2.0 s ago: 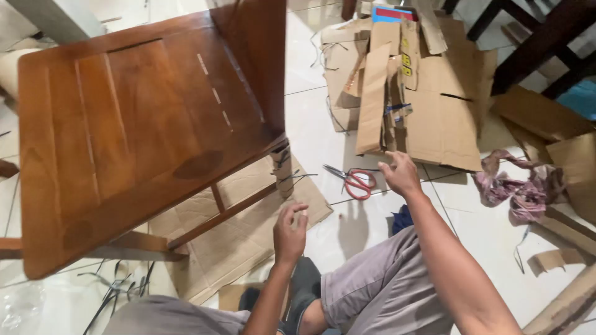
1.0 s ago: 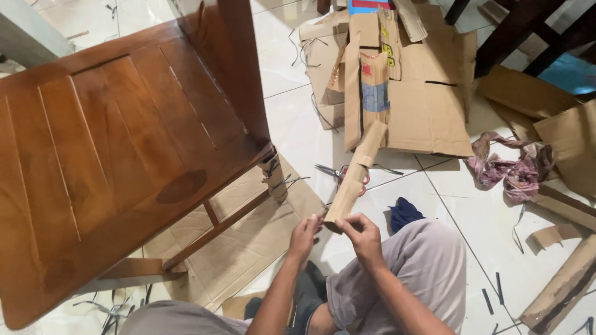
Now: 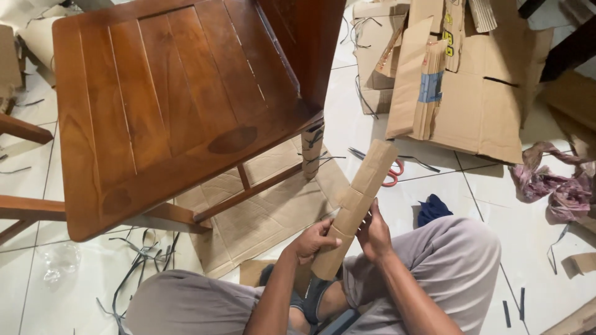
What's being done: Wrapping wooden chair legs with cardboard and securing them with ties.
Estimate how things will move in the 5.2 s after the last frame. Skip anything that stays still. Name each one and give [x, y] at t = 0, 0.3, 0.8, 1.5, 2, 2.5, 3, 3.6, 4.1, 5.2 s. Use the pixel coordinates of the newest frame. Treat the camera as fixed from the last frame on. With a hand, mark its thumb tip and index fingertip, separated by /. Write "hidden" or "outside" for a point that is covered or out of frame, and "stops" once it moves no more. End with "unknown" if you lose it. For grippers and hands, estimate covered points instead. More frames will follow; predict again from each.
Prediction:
folded brown cardboard strip: [355, 208] [328, 222] [276, 228] [242, 196] [238, 200] [243, 196] [243, 196] [244, 199] [243, 196] [240, 200]
left hand: [341, 243]/[343, 223] [298, 210]/[315, 206] [260, 220]/[272, 214] [216, 215]/[238, 211] [214, 196]/[228, 207] [214, 200]/[225, 211] [223, 194]/[227, 208] [223, 198]/[226, 208] [222, 198]/[231, 213] [252, 183]/[261, 189]
right hand: [378, 199]/[360, 197] [344, 210]/[334, 214] [271, 221]/[275, 212] [244, 190]/[244, 191] [251, 192]/[254, 191] [288, 190]/[279, 181] [284, 188]/[273, 183] [283, 197]/[280, 185] [277, 185]/[270, 181] [272, 182]/[273, 184]

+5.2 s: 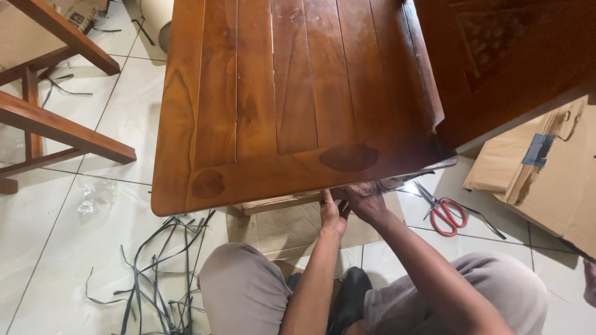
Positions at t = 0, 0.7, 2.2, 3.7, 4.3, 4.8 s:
folded brown cardboard strip: [307, 198] [311, 206] [306, 201] [314, 203] [302, 216] [296, 218]
left hand: [323, 182]/[323, 189] [334, 184]/[334, 188] [276, 195]/[274, 195] [289, 189]/[289, 190] [302, 198]/[309, 194] [298, 200]/[305, 195]
right hand: [349, 191]/[348, 192] [334, 196]/[337, 190] [333, 202]/[335, 201] [325, 199]/[335, 206] [312, 210]/[321, 214] [325, 209]/[325, 188]

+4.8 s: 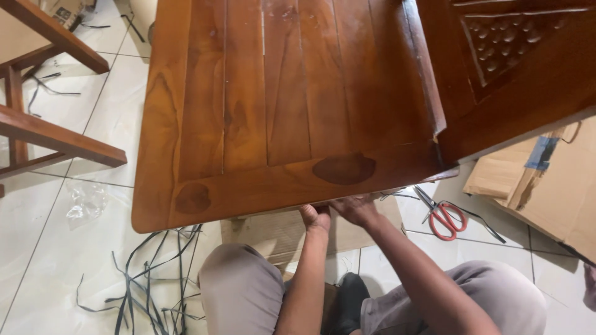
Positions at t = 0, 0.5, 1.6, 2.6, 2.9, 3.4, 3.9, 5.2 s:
folded brown cardboard strip: [298, 209] [299, 210] [308, 196] [305, 201] [303, 200] [303, 200] [299, 202] [299, 198]
black plastic tie: [480, 219] [480, 219] [480, 219] [359, 222] [371, 209] [352, 215] hidden [353, 201]
left hand: [300, 192]/[306, 187] [301, 189]/[305, 185] [348, 201]/[351, 186] [351, 191]/[349, 189] [352, 190]/[349, 192] [352, 190]/[348, 191] [350, 199]/[347, 193] [349, 184]/[341, 199]
right hand: [328, 201]/[327, 179] [336, 205]/[339, 203] [424, 218]/[429, 203] [376, 243]/[373, 241] [354, 235]/[356, 219] [355, 221]/[356, 219] [353, 198]/[355, 198] [357, 208]/[355, 208]

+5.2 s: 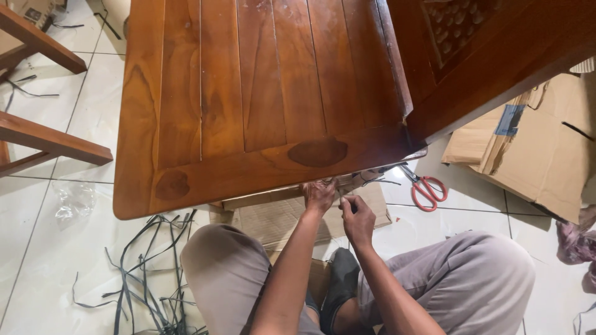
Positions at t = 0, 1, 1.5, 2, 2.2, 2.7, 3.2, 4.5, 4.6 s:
left hand: [334, 178]/[328, 193] [342, 188]/[346, 185] [339, 188]/[343, 184] [337, 183]/[341, 182] [338, 183]/[341, 180] [341, 186]/[344, 183] [346, 184]/[346, 180] [338, 166]/[334, 168] [336, 166]/[333, 169]
right hand: [342, 200]/[341, 201] [343, 198]/[339, 194] [344, 185]/[346, 184] [342, 185]/[342, 186] [339, 190]/[340, 187] [349, 182]/[348, 184] [348, 180]/[349, 185] [345, 198]/[340, 191] [346, 197]/[341, 186]

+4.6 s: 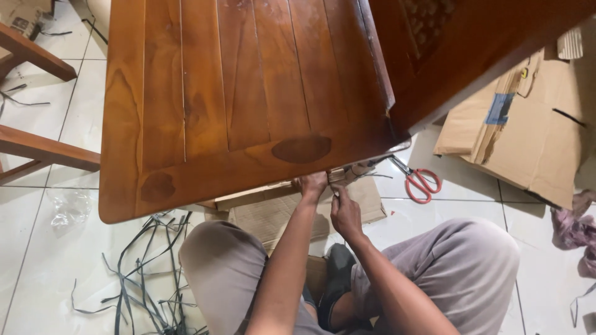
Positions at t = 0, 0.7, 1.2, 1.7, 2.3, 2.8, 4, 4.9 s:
left hand: [325, 167]/[322, 171] [330, 182]/[330, 182] [326, 189]/[327, 182] [329, 184]/[325, 183] [326, 183]/[328, 181] stops
right hand: [335, 198]/[330, 188] [338, 203]/[328, 189] [336, 201]/[328, 192] [334, 202]/[327, 196] [349, 193]/[340, 186] [330, 201]/[327, 187] [332, 184]/[333, 185] [328, 187]/[329, 185]

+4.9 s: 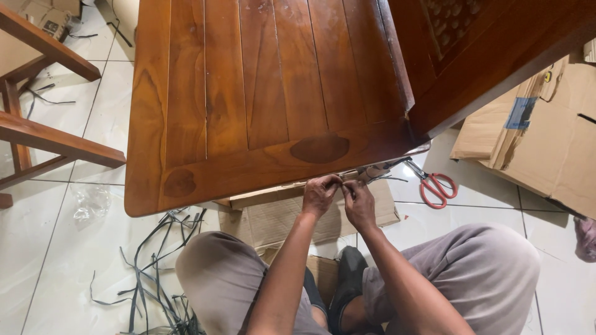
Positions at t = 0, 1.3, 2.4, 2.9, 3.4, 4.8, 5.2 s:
folded brown cardboard strip: [294, 189] [292, 189] [293, 186] [291, 184] [294, 182] [284, 196] [284, 196]
left hand: [338, 186]/[343, 183] [333, 179]/[332, 182] [338, 183]/[337, 176] [315, 192]/[310, 176] [314, 189]/[311, 181] [268, 234]/[271, 228] [237, 277]/[239, 268]
right hand: [343, 187]/[343, 185] [345, 193]/[345, 194] [349, 200]/[349, 201] [335, 211]/[340, 210] [330, 230]/[333, 225] [318, 240]/[314, 237] [284, 267]/[280, 259]

